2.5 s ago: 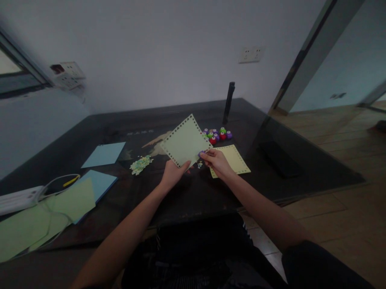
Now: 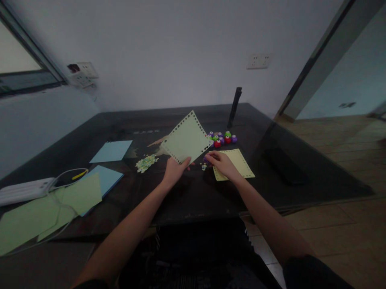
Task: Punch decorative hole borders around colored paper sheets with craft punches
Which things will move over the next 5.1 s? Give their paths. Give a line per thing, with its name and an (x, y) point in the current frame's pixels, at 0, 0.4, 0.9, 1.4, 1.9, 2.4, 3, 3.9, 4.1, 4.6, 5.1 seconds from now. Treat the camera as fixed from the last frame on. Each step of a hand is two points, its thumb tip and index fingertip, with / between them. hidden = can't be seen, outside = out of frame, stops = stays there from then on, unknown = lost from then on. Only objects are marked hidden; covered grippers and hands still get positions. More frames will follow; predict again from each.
light green sheet with punched border: (187, 140) (183, 145) (199, 152) (205, 153) (212, 152) (231, 155) (230, 164) stops
small purple craft punch: (207, 159) (224, 145) (231, 143) (226, 142) (235, 139) stops
left hand: (190, 159)/(191, 161) (187, 158)/(189, 160) (194, 163)/(193, 160) (197, 165)/(196, 162) (198, 158)/(198, 162) (215, 160)/(217, 155) (215, 169)/(217, 165) (216, 170)/(219, 165) (216, 170)/(219, 165) (216, 171)/(219, 166) (214, 162)/(212, 153)
right hand: (205, 157)/(204, 158) (222, 144)/(222, 140) (228, 145)/(228, 143) (223, 141)/(224, 141) (224, 149)/(222, 146) (240, 150)/(241, 143) (239, 159)/(240, 152) (239, 158)/(241, 159) (239, 158)/(241, 158) (241, 155)/(244, 150) (237, 151)/(236, 147)

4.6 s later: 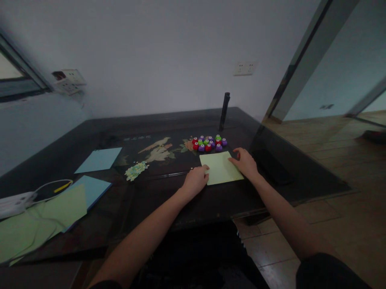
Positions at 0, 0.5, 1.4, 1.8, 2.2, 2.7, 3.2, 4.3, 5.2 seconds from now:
left hand: (207, 175)/(210, 170) (205, 167)/(203, 157) (196, 207)/(192, 209) (196, 214)/(191, 215) stops
right hand: (230, 158)/(233, 153) (227, 154)/(226, 150) (205, 204)/(213, 204) (200, 212)/(206, 212) (199, 209)/(206, 210) (197, 211)/(205, 209) (196, 213)/(205, 208) (196, 215)/(205, 208) (196, 212)/(204, 208)

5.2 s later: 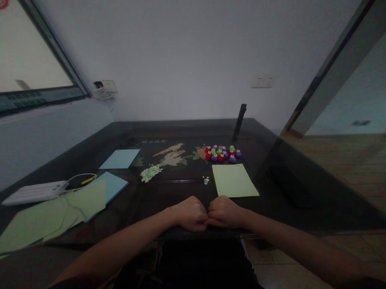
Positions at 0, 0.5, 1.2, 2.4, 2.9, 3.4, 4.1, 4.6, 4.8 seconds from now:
light green sheet with punched border: (234, 180) (234, 180) (234, 180) (235, 179) (235, 179) (237, 178) (220, 192) stops
left hand: (205, 225)/(199, 224) (205, 225)/(198, 224) (205, 224)/(199, 224) (240, 196)/(243, 183) (241, 196)/(243, 184) (239, 195)/(241, 178) (203, 190)/(198, 180) (205, 195)/(200, 185) (203, 195)/(201, 187)
right hand: (205, 223)/(214, 220) (205, 223)/(214, 221) (205, 222)/(213, 220) (237, 164)/(236, 164) (233, 164)/(235, 165) (240, 173)/(240, 170) (232, 192)/(231, 185) (227, 197)/(229, 185) (226, 197)/(227, 186)

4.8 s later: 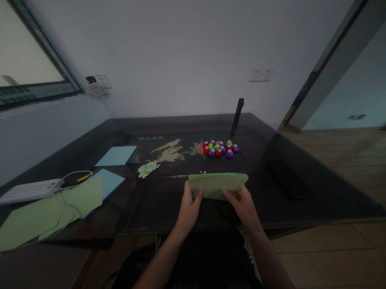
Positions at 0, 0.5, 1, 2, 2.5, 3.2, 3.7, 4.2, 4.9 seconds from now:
light green sheet with punched border: (217, 186) (211, 183) (177, 175) (179, 179) stops
bunch of colorful craft punches: (220, 149) (220, 149) (220, 149) (220, 149) (218, 147) (207, 146) (203, 149) (187, 151) (181, 151)
left hand: (201, 190)/(198, 182) (196, 190)/(195, 181) (164, 179)/(163, 171) (195, 156)/(199, 150) (220, 149)/(219, 142) (206, 144)/(207, 140) (204, 144)/(206, 142) (187, 145)/(189, 144) (180, 145)/(182, 147)
right hand: (224, 190)/(224, 181) (220, 193)/(220, 180) (222, 194)/(223, 183) (236, 154)/(233, 149) unknown

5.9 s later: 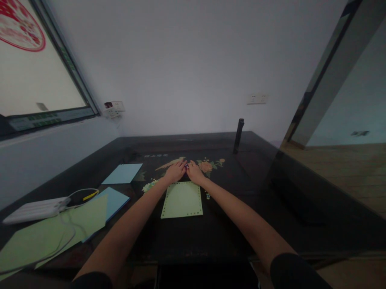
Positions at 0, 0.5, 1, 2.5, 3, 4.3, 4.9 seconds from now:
left hand: (185, 169)/(187, 162) (192, 177)/(198, 171) (213, 253)/(207, 254) (212, 245)/(207, 248) stops
right hand: (188, 169)/(187, 164) (198, 172)/(196, 175) (218, 245)/(223, 246) (215, 239)/(220, 240) stops

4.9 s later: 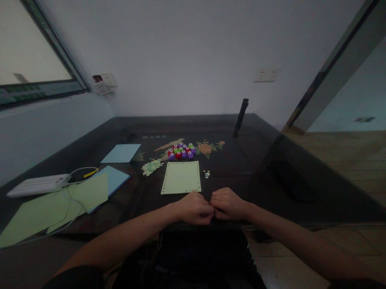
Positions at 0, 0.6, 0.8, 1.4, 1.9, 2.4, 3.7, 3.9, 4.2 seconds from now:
light green sheet with punched border: (182, 177) (182, 177) (182, 177) (182, 177) (182, 177) (181, 177) (183, 164) (182, 159) (183, 154)
left hand: (209, 214)/(204, 218) (209, 214)/(204, 218) (209, 215)/(204, 218) (200, 191)/(196, 195) (176, 171)/(177, 160) (175, 172)/(176, 160) (174, 162)/(170, 154) (173, 157)/(172, 152) (182, 168)/(184, 163)
right hand: (211, 211)/(216, 211) (211, 211)/(215, 211) (211, 210)/(215, 211) (210, 193)/(212, 194) (192, 170)/(192, 159) (192, 172)/(193, 162) (194, 162)/(193, 159) (194, 159)/(194, 159) (195, 156)/(195, 155)

